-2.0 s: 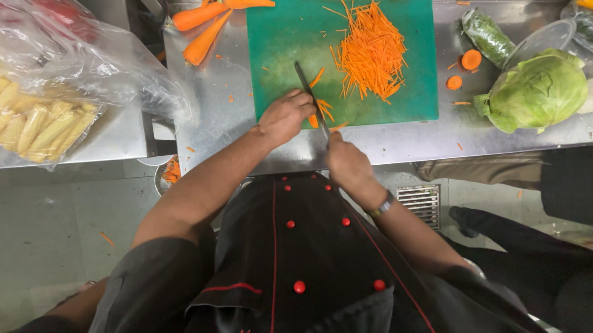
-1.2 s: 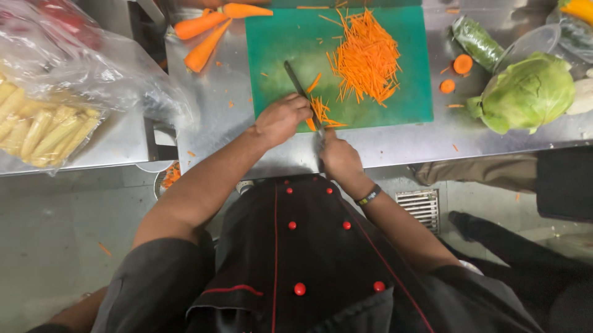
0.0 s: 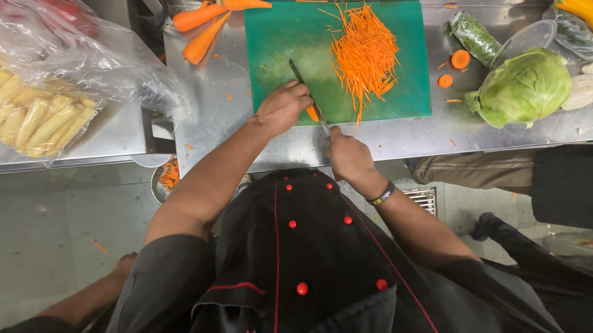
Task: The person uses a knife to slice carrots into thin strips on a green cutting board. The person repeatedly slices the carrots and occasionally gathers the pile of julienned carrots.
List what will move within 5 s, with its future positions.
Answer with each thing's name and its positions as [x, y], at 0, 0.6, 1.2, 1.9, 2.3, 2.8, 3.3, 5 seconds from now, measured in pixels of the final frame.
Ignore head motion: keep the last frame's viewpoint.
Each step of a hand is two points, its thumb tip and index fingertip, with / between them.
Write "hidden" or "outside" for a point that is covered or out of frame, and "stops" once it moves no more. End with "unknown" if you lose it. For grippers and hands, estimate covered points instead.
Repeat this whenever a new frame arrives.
kitchen knife: [311, 100] [313, 104] [309, 100] [308, 93] [309, 99] [308, 99] [307, 99] [374, 55]
pile of julienned carrots: [364, 53] [364, 53] [364, 53] [364, 53] [364, 53] [364, 53] [364, 53] [403, 39]
left hand: [300, 107]/[310, 105] [296, 106]/[308, 102] [296, 108]/[308, 103] [296, 108]/[307, 104] [300, 107]/[308, 104] [301, 106]/[307, 102] [305, 108]/[308, 107] [357, 61]/[324, 29]
right hand: [333, 153]/[336, 140] [336, 160]/[337, 141] [329, 146]/[332, 138] [331, 156]/[332, 135] [337, 143]/[338, 134] [333, 146]/[336, 135] [334, 149]/[336, 137] [405, 105]/[430, 70]

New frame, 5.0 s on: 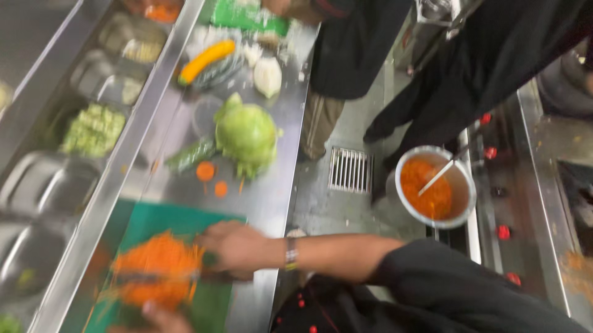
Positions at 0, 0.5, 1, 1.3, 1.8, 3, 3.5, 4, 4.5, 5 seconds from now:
kitchen knife: [169, 277] [181, 264] [193, 252] [155, 238] [150, 298] [198, 255] [154, 288] outside [169, 277] [182, 263]
pile of julienned carrots: [159, 268] [162, 323] stops
left hand: [177, 264]/[133, 290] [168, 244]/[132, 262] [147, 232]/[116, 240] outside outside outside outside outside outside outside

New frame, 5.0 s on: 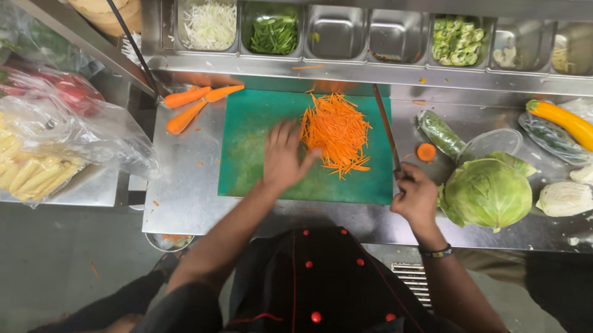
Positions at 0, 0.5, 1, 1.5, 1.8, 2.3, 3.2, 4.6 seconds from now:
kitchen knife: [387, 131] [402, 141] [392, 147] [404, 138] [327, 174] [297, 175] [315, 172] [357, 178]
pile of julienned carrots: [335, 132] [334, 113] [349, 136] [343, 137] [315, 135] stops
long tapered peeled carrot: [185, 117] [185, 117] [185, 117] [185, 117] [185, 117] [211, 135] [235, 161] [246, 120]
left hand: [322, 154]/[300, 124] [310, 96]/[296, 77] [361, 138]/[332, 98] [360, 160]/[334, 122] [232, 140]/[211, 124] [210, 151]/[206, 141] [228, 175]/[222, 164] [300, 251]/[301, 250]
right hand: [401, 193]/[397, 183] [406, 201]/[401, 194] [391, 203]/[383, 192] [394, 208]/[399, 179] [360, 226]/[350, 220] [325, 239]/[317, 230] [331, 241]/[325, 230] [348, 243]/[345, 236]

